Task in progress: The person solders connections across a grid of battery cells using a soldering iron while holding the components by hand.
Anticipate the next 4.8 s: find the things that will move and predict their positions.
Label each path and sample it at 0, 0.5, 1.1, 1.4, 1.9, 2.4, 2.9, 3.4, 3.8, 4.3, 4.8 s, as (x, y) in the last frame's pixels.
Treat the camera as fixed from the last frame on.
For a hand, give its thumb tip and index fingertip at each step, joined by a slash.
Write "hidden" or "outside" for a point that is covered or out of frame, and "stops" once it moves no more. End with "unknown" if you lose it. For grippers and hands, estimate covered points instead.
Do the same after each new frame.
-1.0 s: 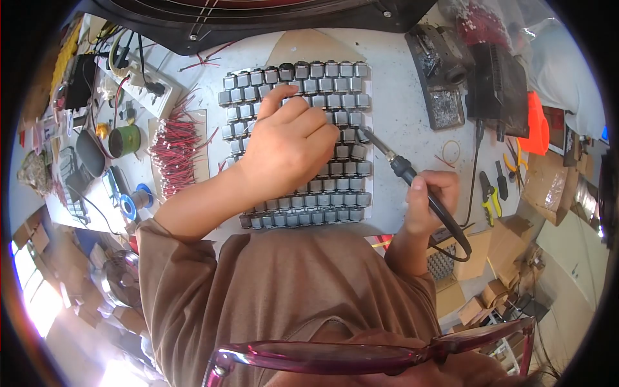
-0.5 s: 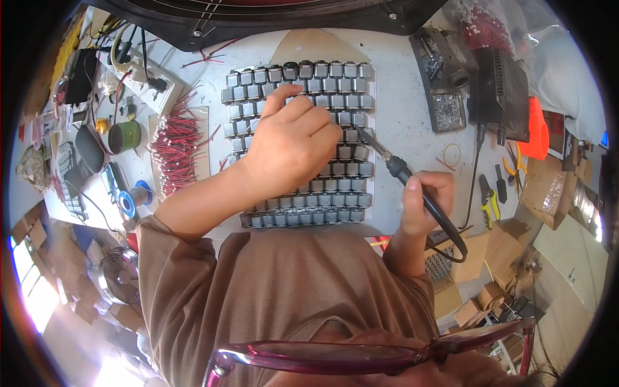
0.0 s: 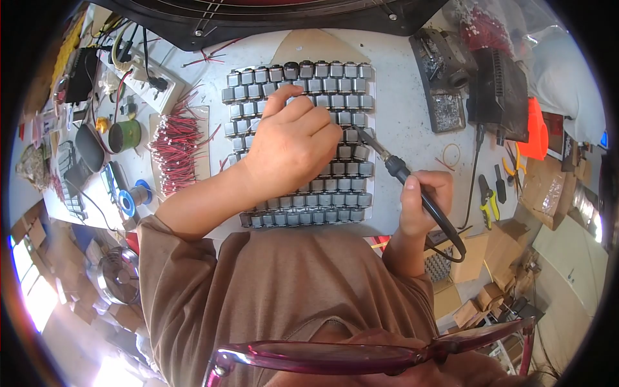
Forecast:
black soldering iron: (404, 176) (408, 176) (404, 176) (407, 177) (400, 173) (393, 174) (394, 172) (386, 172) (385, 172) (380, 172) (376, 172)
left hand: (327, 139)/(337, 135) (324, 136)/(334, 131) (325, 136)/(333, 132) (320, 135)/(328, 131) (325, 136)/(332, 132) (316, 136)/(322, 131) (312, 134)/(319, 129) (312, 136)/(319, 130) (313, 136)/(319, 130) (305, 134)/(311, 129) (304, 133)/(310, 129)
right hand: (408, 181)/(420, 177) (409, 182)/(420, 178) (409, 180)/(420, 178) (409, 181)/(421, 179) (404, 178)/(417, 176) (399, 180)/(411, 177) (396, 179)/(409, 176) (392, 178)/(405, 174) (390, 178)/(403, 174) (385, 180)/(400, 175) (380, 179)/(394, 173)

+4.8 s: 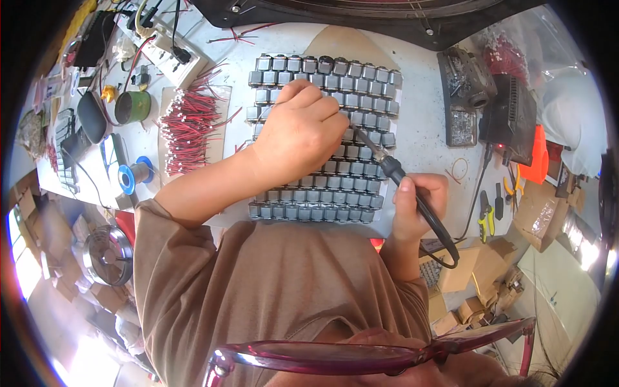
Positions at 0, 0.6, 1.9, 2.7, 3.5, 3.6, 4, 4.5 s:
black soldering iron: (399, 176) (395, 175) (390, 173) (385, 173) (377, 172) (376, 172) (372, 173) (369, 171)
left hand: (333, 129)/(342, 125) (330, 128)/(336, 125) (313, 127)/(320, 120) (304, 121)/(312, 113) (298, 124)/(304, 117) (299, 126)/(305, 118) (295, 129)/(303, 122) (299, 131)/(303, 126)

